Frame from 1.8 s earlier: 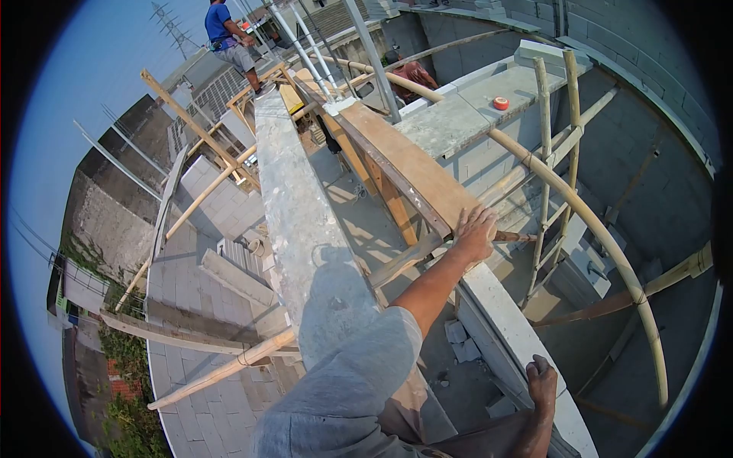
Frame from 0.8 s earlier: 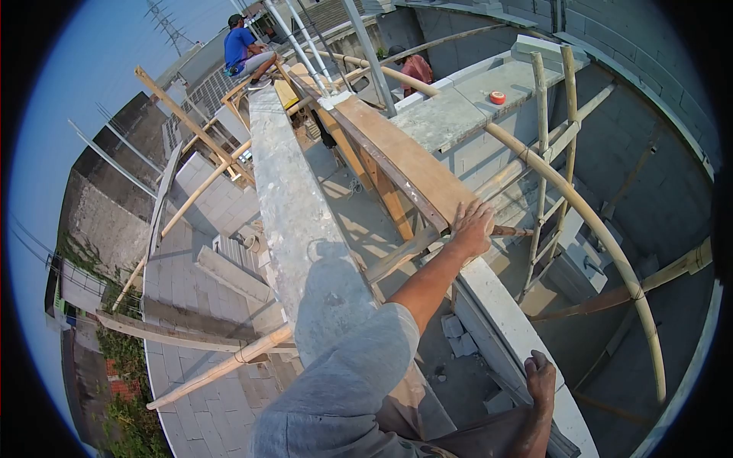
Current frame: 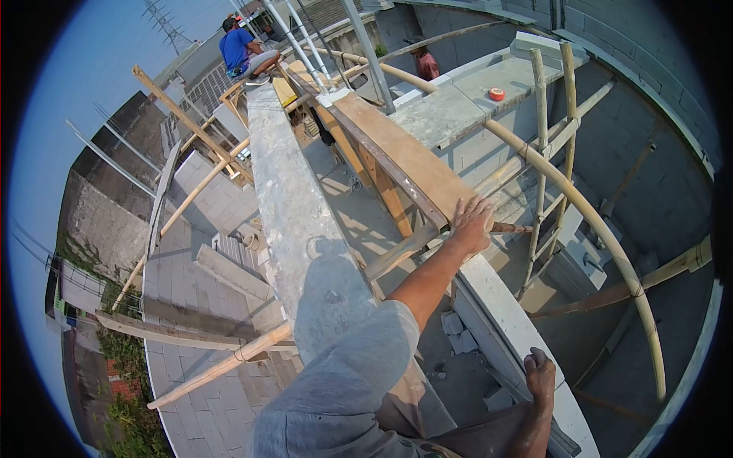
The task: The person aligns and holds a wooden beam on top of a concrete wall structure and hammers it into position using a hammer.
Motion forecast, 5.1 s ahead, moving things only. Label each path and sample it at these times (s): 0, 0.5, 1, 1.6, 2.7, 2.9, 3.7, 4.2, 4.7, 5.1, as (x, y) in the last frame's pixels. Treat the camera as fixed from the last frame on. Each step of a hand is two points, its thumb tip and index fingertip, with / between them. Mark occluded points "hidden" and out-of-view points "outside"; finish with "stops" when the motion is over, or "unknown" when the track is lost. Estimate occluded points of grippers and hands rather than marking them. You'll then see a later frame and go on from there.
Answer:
long wooden beam with plywood top: (402, 155) (403, 155) (413, 159) (423, 165) (420, 165) (418, 165) (427, 168) (421, 165) stops

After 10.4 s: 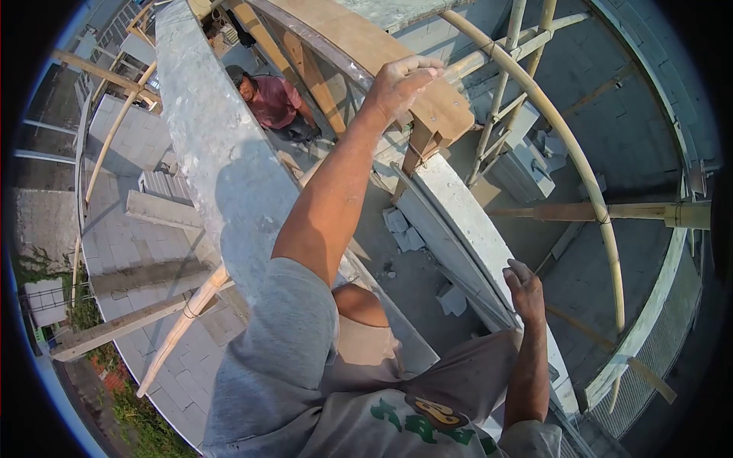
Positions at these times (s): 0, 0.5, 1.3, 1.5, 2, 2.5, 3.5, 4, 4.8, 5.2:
long wooden beam with plywood top: (361, 44) (384, 62) (399, 68) (405, 68) (404, 70) (403, 69) (405, 77) (394, 68) (334, 32) (341, 35)
left hand: (433, 71)/(439, 67) (385, 136)/(386, 138) (398, 121)/(409, 123) (402, 119)/(416, 121) (399, 118)/(418, 117) (407, 115)/(419, 120) (404, 116)/(416, 119) (400, 117)/(407, 122) (380, 97)/(362, 77) (415, 106)/(401, 78)
right hand: (509, 274)/(513, 262) (462, 98)/(481, 98) (447, 101)/(464, 98) (449, 102)/(473, 96) (448, 101)/(469, 98) (445, 100)/(468, 98) (445, 102)/(468, 101) (445, 104)/(469, 98) stops

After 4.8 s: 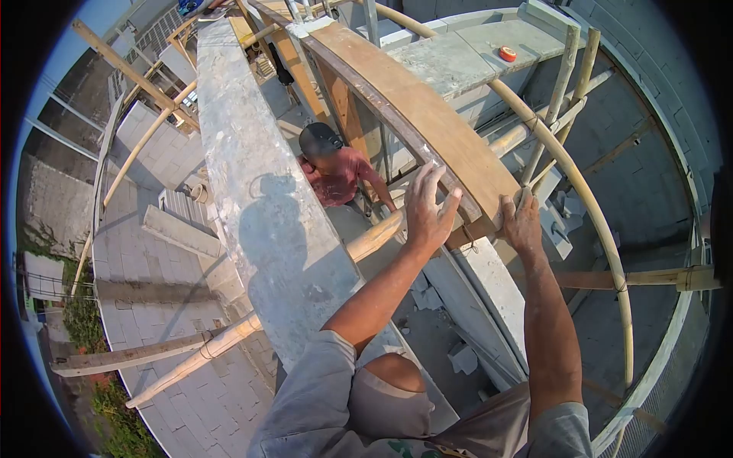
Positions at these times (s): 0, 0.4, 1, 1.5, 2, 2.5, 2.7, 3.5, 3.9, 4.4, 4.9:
long wooden beam with plywood top: (412, 109) (418, 112) (437, 127) (432, 124) (439, 129) (450, 132) (449, 131) (438, 124) (435, 121) stops
left hand: (459, 193)/(441, 167) (484, 201)/(473, 170) (486, 201)/(476, 171) unknown

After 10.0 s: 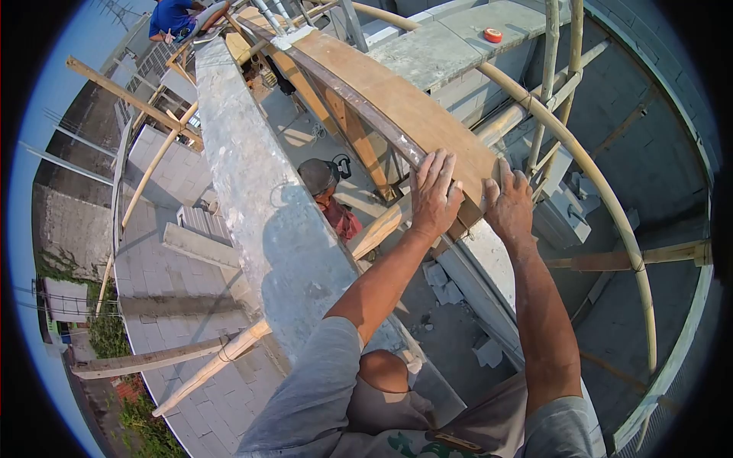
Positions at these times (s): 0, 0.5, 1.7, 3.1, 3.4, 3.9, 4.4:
long wooden beam with plywood top: (395, 105) (396, 107) (394, 108) (407, 113) (409, 114) (404, 109) (403, 110)
right hand: (488, 183)/(507, 160) (489, 182)/(506, 161) (490, 181)/(506, 161) (466, 379)/(478, 369) (486, 378)/(491, 376) (486, 388)/(487, 387) (490, 384)/(489, 384)

